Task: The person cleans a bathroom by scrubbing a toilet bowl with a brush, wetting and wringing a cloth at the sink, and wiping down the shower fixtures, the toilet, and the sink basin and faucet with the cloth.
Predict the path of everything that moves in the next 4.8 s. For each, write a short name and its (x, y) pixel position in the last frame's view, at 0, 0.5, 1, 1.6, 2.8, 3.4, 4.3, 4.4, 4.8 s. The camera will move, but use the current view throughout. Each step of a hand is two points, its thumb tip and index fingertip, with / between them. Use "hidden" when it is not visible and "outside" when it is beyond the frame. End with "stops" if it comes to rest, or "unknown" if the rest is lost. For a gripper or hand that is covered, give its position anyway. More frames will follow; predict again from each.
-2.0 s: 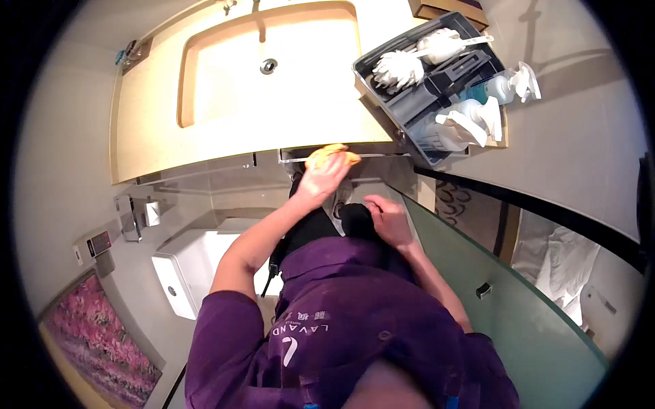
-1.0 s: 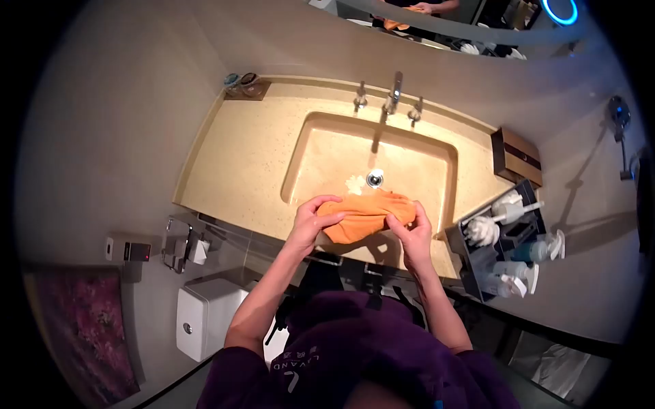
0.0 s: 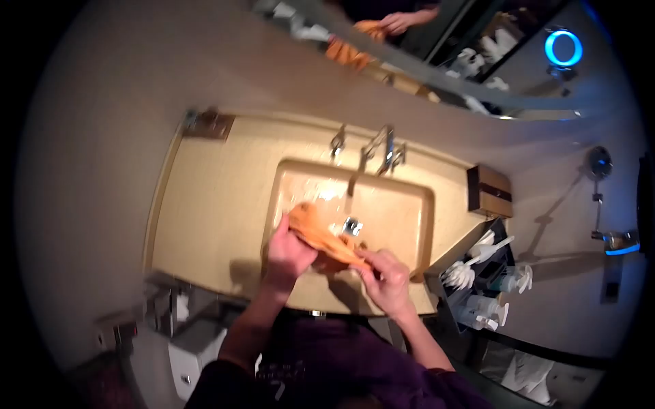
orange cleaning cloth: (325, 239) (328, 238) (331, 243) (330, 251) (310, 163) (334, 172) (331, 153) (330, 154) (340, 160)
left hand: (286, 215)/(311, 205) (310, 226)/(339, 222) (340, 259)/(343, 244) (290, 264)/(290, 250) (308, 144)/(287, 131) (319, 149)/(322, 142) (325, 162)/(330, 145) (320, 157)/(325, 147) (324, 136)/(323, 128)
right hand: (358, 265)/(362, 253) (343, 257)/(351, 248) (352, 250)/(350, 250) (373, 251)/(381, 243) (358, 213)/(350, 211) (369, 175)/(365, 172) (333, 168)/(336, 166) (328, 171)/(330, 169) (355, 172)/(352, 157)

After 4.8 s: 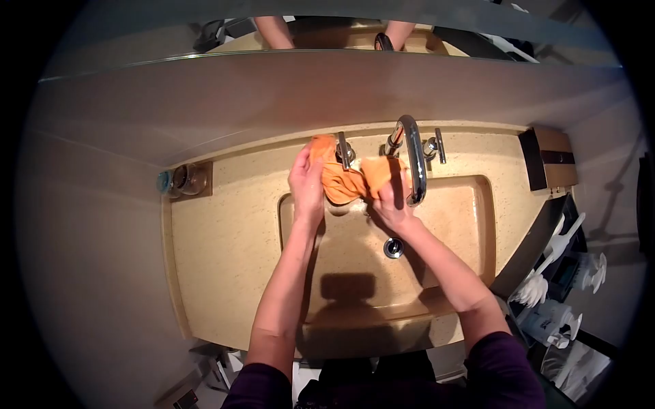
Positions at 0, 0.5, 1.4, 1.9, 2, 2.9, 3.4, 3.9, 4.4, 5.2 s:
orange cleaning cloth: (352, 181) (343, 184) (353, 175) (399, 233) (410, 235) (412, 156) (407, 146) (445, 179) (439, 174) (442, 182)
left hand: (319, 157)/(315, 143) (323, 171)/(324, 154) (340, 196)/(344, 172) (364, 213)/(362, 186) (374, 217)/(367, 183) (385, 158)/(379, 152) (380, 167)/(383, 148) (420, 161)/(405, 145) (421, 160)/(411, 142) (422, 176)/(426, 146)
right hand: (378, 189)/(368, 171) (359, 158)/(347, 141) (354, 190)/(353, 177) (437, 212)/(433, 192) (445, 218)/(442, 199) (410, 174)/(412, 160) (405, 162)/(406, 152) (469, 166)/(471, 153) (453, 151)/(450, 148) (452, 150)/(447, 143)

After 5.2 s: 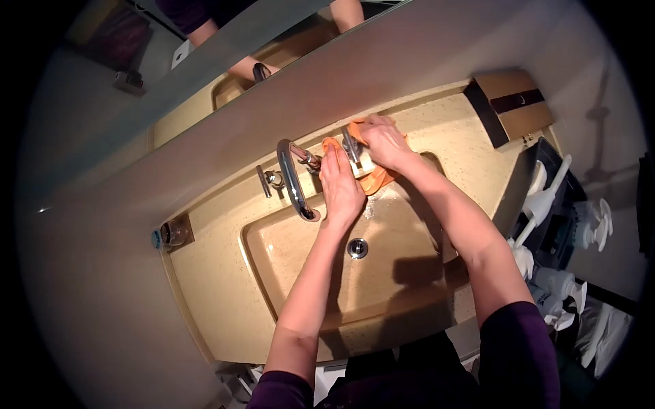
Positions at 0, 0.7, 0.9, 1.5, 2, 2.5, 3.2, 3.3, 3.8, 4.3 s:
orange cleaning cloth: (372, 177) (368, 181) (369, 178) (384, 183) (432, 143) (447, 173) (389, 277) (378, 283) (395, 280) (347, 311)
left hand: (348, 178)/(339, 149) (339, 176)/(332, 150) (344, 169)/(330, 141) (368, 191)/(365, 167) (422, 142)/(425, 115) (457, 171)/(462, 153) (364, 273)/(380, 257) (341, 279)/(354, 260) (347, 296)/(355, 283) (297, 322)/(302, 314)
right hand: (374, 140)/(366, 135) (362, 137)/(352, 130) (349, 144)/(344, 138) (395, 178)/(385, 172) (436, 130)/(439, 112) (461, 166)/(475, 160) (427, 271)/(429, 267) (434, 268)/(438, 261) (432, 272)/(440, 260) (373, 317)/(372, 312)

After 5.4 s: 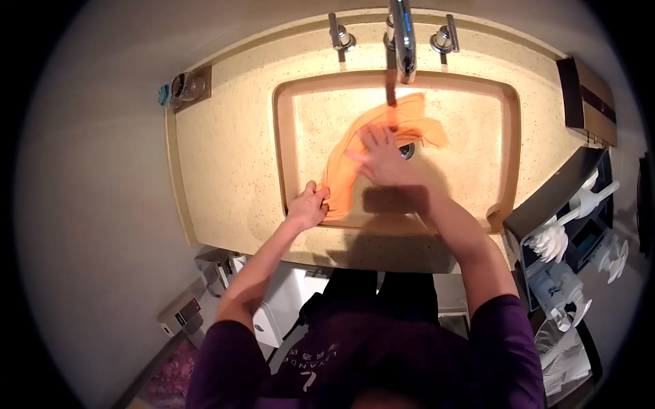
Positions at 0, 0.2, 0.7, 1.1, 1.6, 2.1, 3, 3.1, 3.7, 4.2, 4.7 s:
orange cleaning cloth: (358, 138) (361, 135) (435, 178) (406, 209) (439, 107) (435, 185) (378, 149) (381, 153) (356, 201) (394, 346) (436, 372)
left hand: (326, 205)/(324, 195) (349, 198)/(343, 189) (415, 201)/(424, 188) (386, 216)/(387, 208) (403, 131)/(411, 107) (403, 208)/(417, 203) (357, 161)/(358, 127) (368, 163)/(371, 128) (330, 217)/(339, 192) (387, 394)/(375, 395) (431, 407)/(422, 408)
right hand: (357, 163)/(350, 146) (367, 156)/(356, 140) (462, 174)/(478, 161) (420, 216)/(432, 210) (480, 111)/(483, 96) (466, 210)/(477, 205) (405, 141)/(406, 136) (422, 148)/(423, 141) (389, 241)/(384, 235) (415, 279)/(381, 281) (443, 326)/(424, 331)

